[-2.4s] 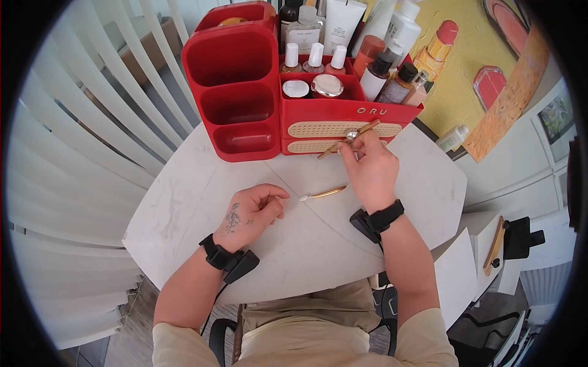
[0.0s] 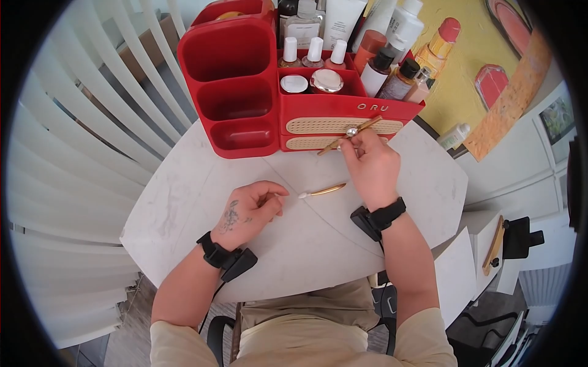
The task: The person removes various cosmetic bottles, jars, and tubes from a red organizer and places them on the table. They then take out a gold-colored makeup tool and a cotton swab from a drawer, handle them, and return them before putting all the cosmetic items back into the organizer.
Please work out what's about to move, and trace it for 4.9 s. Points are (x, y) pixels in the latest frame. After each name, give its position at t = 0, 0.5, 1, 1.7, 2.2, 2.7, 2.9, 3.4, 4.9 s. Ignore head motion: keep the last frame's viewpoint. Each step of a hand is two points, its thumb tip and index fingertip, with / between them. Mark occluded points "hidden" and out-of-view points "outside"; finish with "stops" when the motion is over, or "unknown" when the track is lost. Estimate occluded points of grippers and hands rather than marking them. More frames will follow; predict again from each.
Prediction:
long gold makeup brush: (350, 136) (350, 135) (351, 135) (351, 135) (351, 135) (351, 135) (351, 135) (354, 136) (383, 146)
right hand: (345, 143)/(357, 144) (346, 142)/(359, 144) (345, 143)/(357, 144) (345, 142)/(358, 144) (345, 142)/(357, 144) (345, 142)/(359, 143) (345, 142)/(359, 143) (350, 141)/(358, 144) (381, 149)/(383, 147)

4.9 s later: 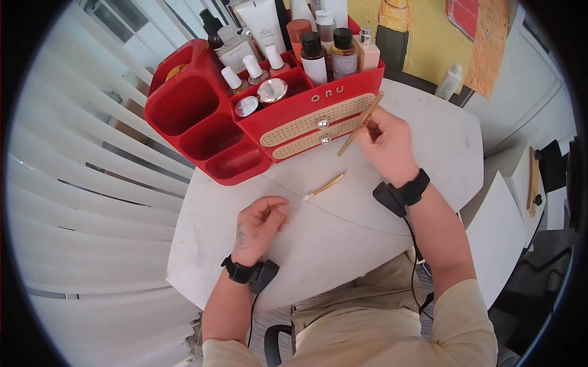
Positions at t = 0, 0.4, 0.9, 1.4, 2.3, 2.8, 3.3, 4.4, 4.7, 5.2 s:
long gold makeup brush: (361, 124) (358, 121) (377, 107) (379, 103) (378, 103) (378, 104) (379, 103) (379, 104) (378, 104) (363, 120)
right hand: (360, 128)/(362, 125) (360, 126)/(367, 126) (379, 113)/(385, 112) (383, 110)/(384, 107) (383, 111)/(381, 109) (382, 111)/(380, 110) (383, 111)/(381, 109) (382, 112)/(382, 109) (382, 112)/(381, 109) (364, 136)/(364, 131)

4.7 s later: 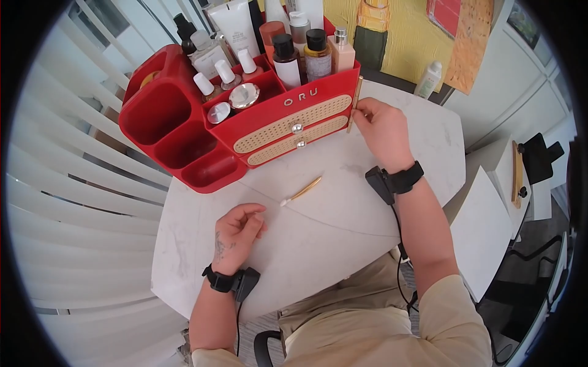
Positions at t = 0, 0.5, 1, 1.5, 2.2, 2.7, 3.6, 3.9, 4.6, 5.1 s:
long gold makeup brush: (355, 106) (342, 122) (307, 182) (304, 180) (310, 177) stops
yellow oil bottle with black cap: (318, 59) (318, 59) (318, 59) (318, 59) (318, 59) (313, 60) (328, 30) (338, 153) (293, 223) (295, 220)
square peach foundation bottle: (343, 54) (343, 54) (343, 54) (343, 54) (343, 50) (337, 56) (349, 45) (362, 182) (316, 234) (309, 229)
left hand: (258, 215)/(264, 210) (257, 219)/(263, 211) (256, 217)/(263, 211) (254, 217)/(261, 211) (253, 220)/(261, 213) (251, 219)/(259, 214) (249, 218)/(257, 212) (252, 217)/(259, 212) (274, 236)/(272, 209) (284, 242)/(282, 212)
right hand: (359, 113)/(358, 110) (340, 139)/(339, 133) (316, 182)/(313, 177) (314, 186)/(313, 176) (337, 55)/(351, 26) (313, 51)/(309, 36) (354, 13)/outside (365, 140)/(347, 118) (303, 211)/(301, 202) (318, 238)/(328, 201)

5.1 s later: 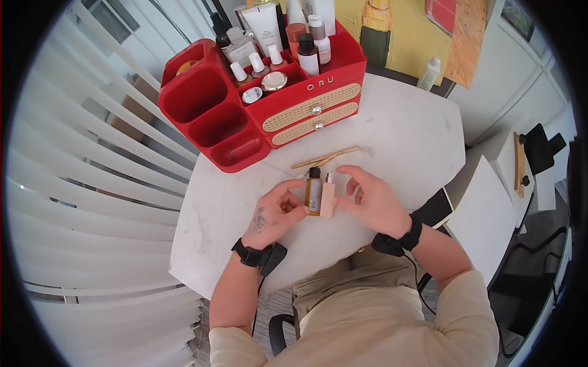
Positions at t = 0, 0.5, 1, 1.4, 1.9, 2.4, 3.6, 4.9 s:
square peach foundation bottle: (328, 197) (332, 192) (350, 181) (337, 185) stops
coral bottle: (296, 39) (296, 39) (296, 39) (296, 39) (296, 39) (295, 39) (352, 170) (348, 173)
brown bottle with white label: (309, 57) (309, 57) (309, 57) (309, 57) (309, 57) (309, 61) (373, 174) (366, 165)
left hand: (306, 211)/(303, 185) (309, 215)/(311, 190) (307, 213)/(311, 191) (307, 213)/(311, 193) (302, 210)/(306, 195) (301, 210)/(305, 193) stops
right hand: (336, 204)/(343, 173) (338, 206)/(341, 181) (361, 184)/(365, 174) (348, 190)/(350, 179) (318, 51)/(333, 26) (288, 40)/(300, 27) (348, 153)/(352, 148) (372, 171)/(375, 154)

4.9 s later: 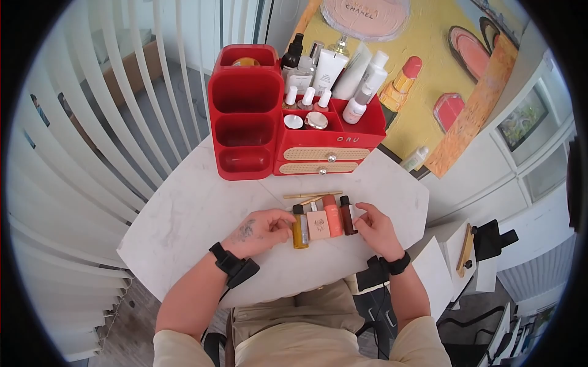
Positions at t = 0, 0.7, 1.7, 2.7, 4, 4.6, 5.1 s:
pale pink serum bottle: (356, 106) (356, 106) (364, 110) (273, 230) (285, 217) stops
left hand: (287, 236)/(292, 223) (287, 229)/(292, 221) (381, 105)/(374, 86) (273, 205)/(269, 206) (274, 202)/(279, 181) (311, 98)/(319, 93) (295, 95)/(296, 94)
right hand: (356, 221)/(359, 209) (365, 195)/(359, 201) (371, 210)/(363, 204) stops

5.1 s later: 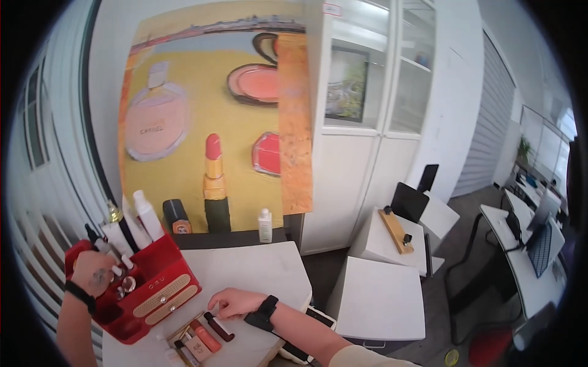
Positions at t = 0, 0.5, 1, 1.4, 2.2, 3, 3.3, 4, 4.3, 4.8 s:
yellow nail polish bottle: hidden hidden (112, 320) outside (160, 364) stops
clear nail polish bottle: hidden hidden (111, 304) (158, 365) (160, 349) stops
pink nail polish bottle: (129, 265) (129, 265) (129, 265) (129, 265) (129, 265) (129, 265) (129, 265) (156, 340) outside outside
left hand: (108, 274)/(108, 273) (118, 272)/(121, 268) (100, 307)/(101, 298) (149, 362)/(151, 361) (146, 358)/(143, 349) (144, 359)/(143, 352) (143, 358)/(142, 352) (143, 359)/(143, 354) (144, 361)/(144, 357) (147, 362)/(146, 358)
right hand: (220, 315)/(212, 311) (220, 314)/(212, 309) (220, 312)/(212, 308) (218, 312)/(211, 308) (219, 309)/(210, 305) (193, 280)/(192, 282) (125, 264)/(129, 254) (154, 339)/(153, 334) outside outside

